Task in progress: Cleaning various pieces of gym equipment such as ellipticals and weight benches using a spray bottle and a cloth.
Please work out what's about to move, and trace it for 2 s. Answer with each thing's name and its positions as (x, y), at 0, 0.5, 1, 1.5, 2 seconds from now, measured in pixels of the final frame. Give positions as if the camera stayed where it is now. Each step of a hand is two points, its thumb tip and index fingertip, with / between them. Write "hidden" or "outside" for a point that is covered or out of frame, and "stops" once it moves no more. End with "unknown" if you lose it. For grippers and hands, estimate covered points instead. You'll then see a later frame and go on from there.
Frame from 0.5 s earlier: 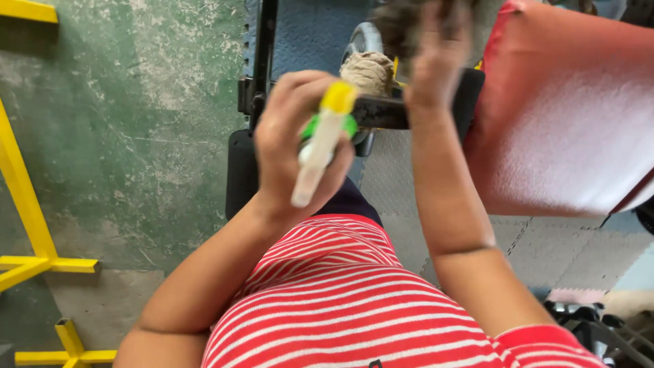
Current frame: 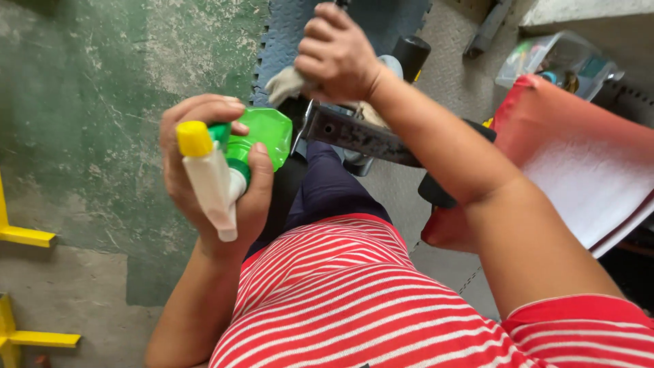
green spray bottle with yellow nozzle: (237, 158) (240, 122) (250, 108) (203, 127) (178, 151)
grey cleaning cloth: (291, 82) (318, 35) outside (311, 47) (278, 32)
left hand: (259, 143)/(232, 118) (255, 109)/(235, 76) (266, 99)/(252, 62) (223, 119)/(208, 84) (198, 148)/(192, 117)
right hand: (310, 84)/(309, 63) (293, 111)/(302, 86) outside (304, 84)/(308, 33) (314, 50)/(310, 39)

